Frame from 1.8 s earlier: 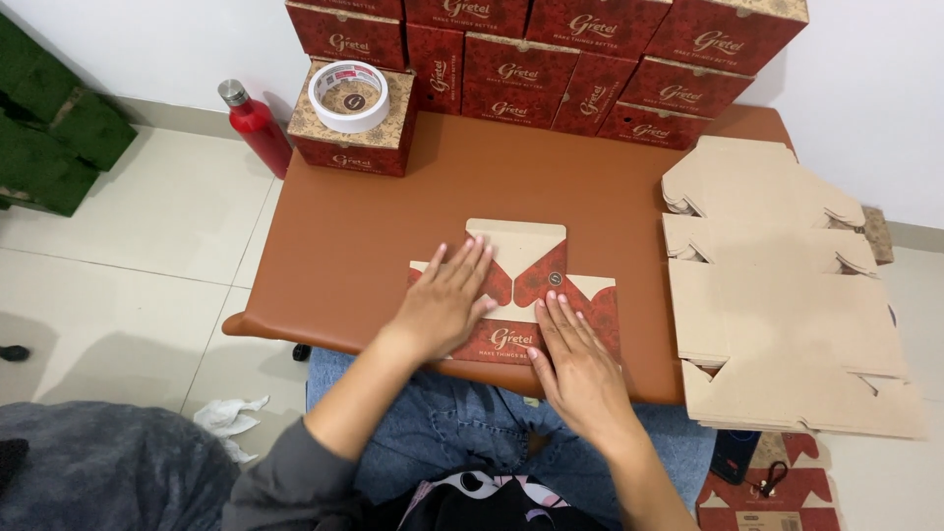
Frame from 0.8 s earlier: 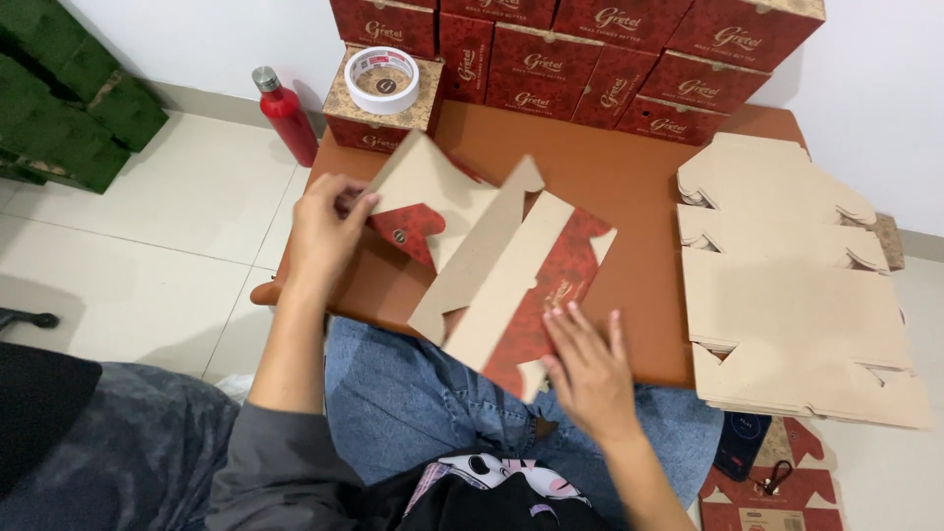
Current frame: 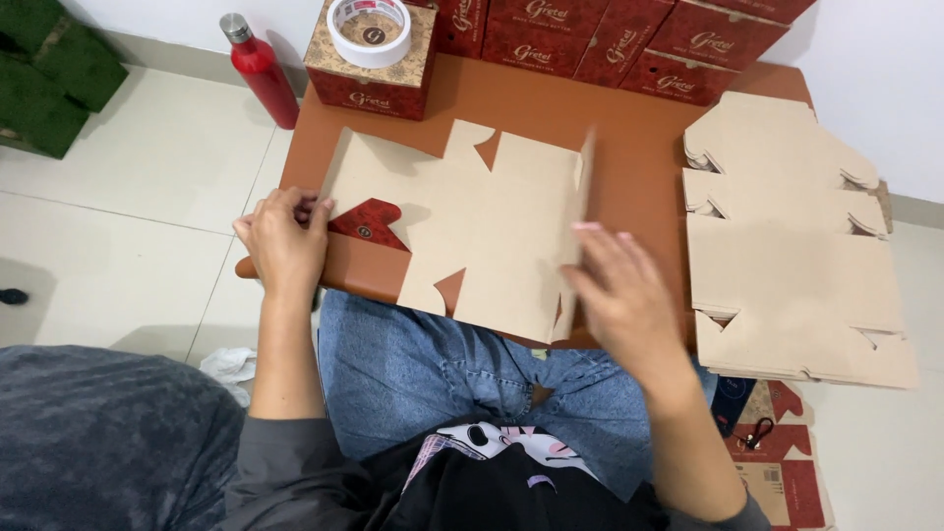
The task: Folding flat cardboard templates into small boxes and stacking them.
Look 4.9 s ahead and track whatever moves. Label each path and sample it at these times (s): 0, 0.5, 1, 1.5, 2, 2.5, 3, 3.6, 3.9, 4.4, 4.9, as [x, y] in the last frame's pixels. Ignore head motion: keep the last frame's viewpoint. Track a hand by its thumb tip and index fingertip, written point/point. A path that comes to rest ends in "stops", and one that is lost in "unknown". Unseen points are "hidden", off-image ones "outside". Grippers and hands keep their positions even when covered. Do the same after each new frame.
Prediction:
red and tan cardboard box template: [469, 229] [479, 227] [485, 222] [482, 218] [482, 209] [479, 207] [502, 207] [515, 208] [514, 207] [518, 219] [519, 225]
left hand: [331, 207]/[318, 202] [463, 271]/[468, 266] [554, 356]/[563, 286] [533, 356]/[548, 295] [499, 273]/[514, 247] [493, 243]/[492, 240] [379, 215]/[397, 178] [449, 292]/[464, 240] [461, 296]/[471, 243] [461, 281]/[464, 255] [463, 266]/[472, 237]
right hand: [584, 273]/[567, 267] [598, 356]/[585, 300] [602, 273]/[621, 236] [561, 318]/[562, 279] [575, 311]/[568, 279] [526, 310]/[515, 276] [522, 294]/[516, 260] [494, 315]/[505, 255] [494, 316]/[503, 259] [505, 280]/[512, 270] [504, 304]/[492, 276]

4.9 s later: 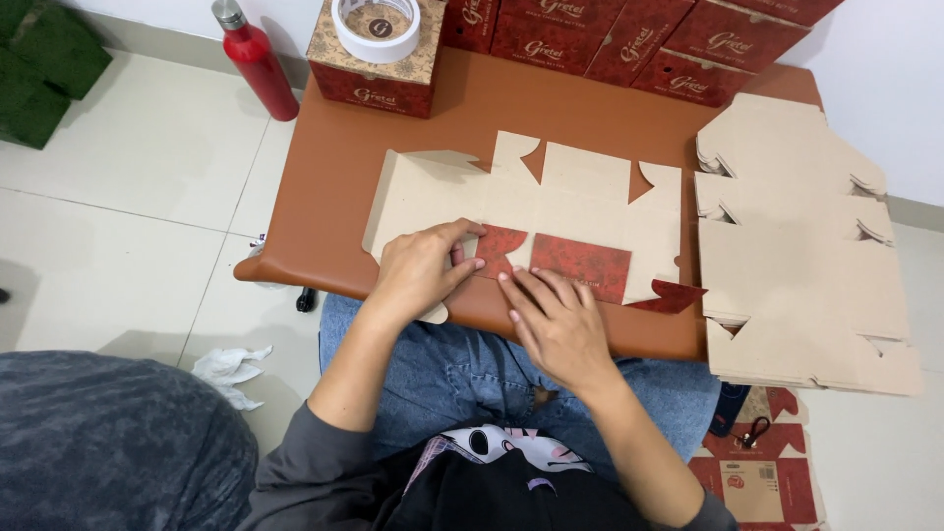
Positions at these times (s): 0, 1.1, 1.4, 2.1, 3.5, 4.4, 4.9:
red and tan cardboard box template: [528, 229] [563, 233] [564, 206] [561, 211] [556, 205] [539, 206] [539, 206]
left hand: [470, 269]/[479, 239] [489, 204]/[486, 204] [488, 161]/[489, 137] [563, 327]/[550, 263] [544, 319]/[546, 264] [558, 321]/[561, 249] [537, 305]/[559, 255]
right hand: [512, 309]/[500, 280] [609, 368]/[614, 382] [549, 338]/[569, 298] [634, 320]/[687, 304] [598, 310]/[667, 270] [590, 300]/[575, 263] [573, 263]/[573, 221]

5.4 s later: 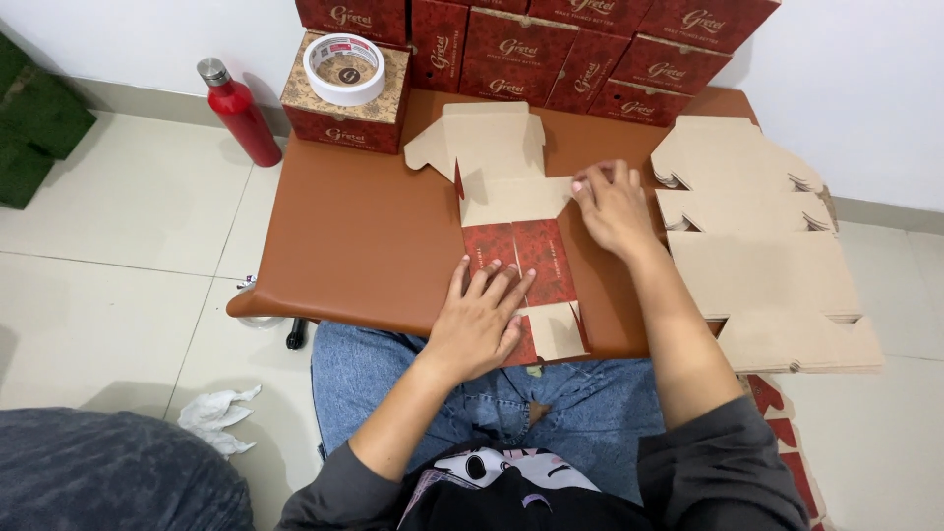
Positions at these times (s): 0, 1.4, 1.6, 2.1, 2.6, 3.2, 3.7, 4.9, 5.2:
red and tan cardboard box template: [510, 224] [517, 235] [522, 238] [505, 271] [495, 269] [492, 265] [491, 265] [560, 223] [556, 230]
left hand: [514, 322]/[532, 274] [519, 323]/[537, 278] [545, 331]/[541, 275] [563, 369]/[560, 309] [552, 301]/[570, 271] [546, 287]/[558, 267] [551, 292]/[553, 298] [466, 248]/[488, 236] [545, 336]/[539, 312]
right hand: [577, 191]/[579, 181] [570, 236]/[556, 207] [624, 349]/[613, 295] [652, 317]/[649, 323] [709, 278]/[693, 249] [625, 321]/[623, 315] [607, 310]/[599, 309] [599, 350]/[547, 331] [569, 299]/[567, 284]

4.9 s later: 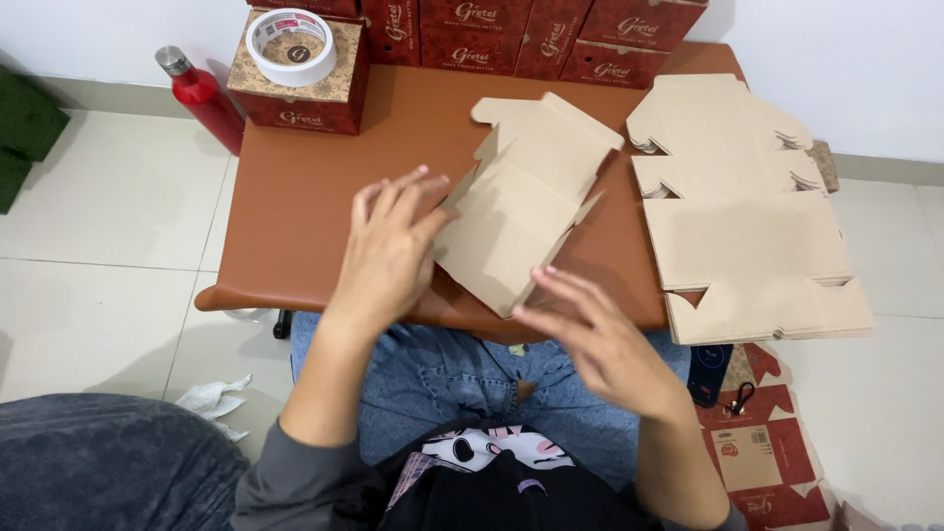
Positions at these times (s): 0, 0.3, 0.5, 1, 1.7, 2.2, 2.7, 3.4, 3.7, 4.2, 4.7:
red and tan cardboard box template: [524, 199] [522, 207] [515, 201] [513, 196] [513, 190] [516, 194] [509, 190] [497, 225] [495, 226] [498, 226] [502, 222]
left hand: [427, 231]/[449, 217] [514, 318]/[508, 294] [485, 303]/[478, 302] [487, 288]/[492, 272] [489, 272]/[493, 257] [498, 267]/[498, 260] [503, 271]/[503, 264] [464, 278]/[478, 266] [465, 263]/[459, 261] [477, 271]/[475, 273] [476, 271]/[484, 262]
right hand: [574, 329]/[516, 313] [541, 278]/[539, 263] [533, 270]/[538, 269] [545, 254]/[532, 257] [595, 226]/[586, 200] [560, 241]/[554, 236] [536, 248]/[523, 250] [535, 314]/[529, 278] [520, 308]/[517, 291] [524, 297]/[519, 292] [505, 304]/[510, 282]

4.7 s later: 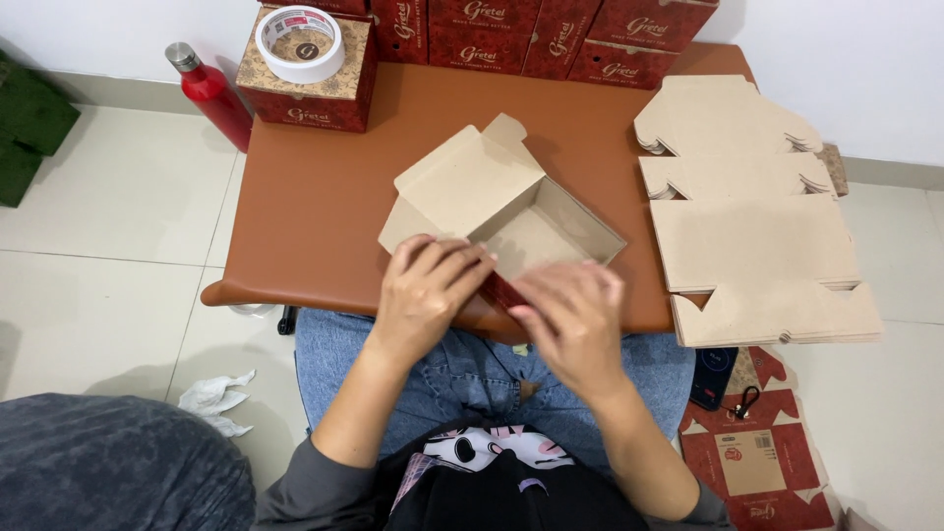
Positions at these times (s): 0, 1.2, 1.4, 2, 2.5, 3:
red and tan cardboard box template: [509, 221] [507, 208] [508, 198] [507, 246] [519, 244] [515, 241]
left hand: [483, 270]/[490, 261] [405, 107]/[423, 130] [437, 107]/[439, 103] [450, 249]/[454, 177] [447, 285]/[459, 213] [448, 266]/[444, 211]
right hand: [511, 303]/[516, 282] [587, 93]/[580, 120] [591, 105]/[582, 105] [565, 246]/[593, 188] [584, 266]/[579, 214] [577, 267]/[575, 221]

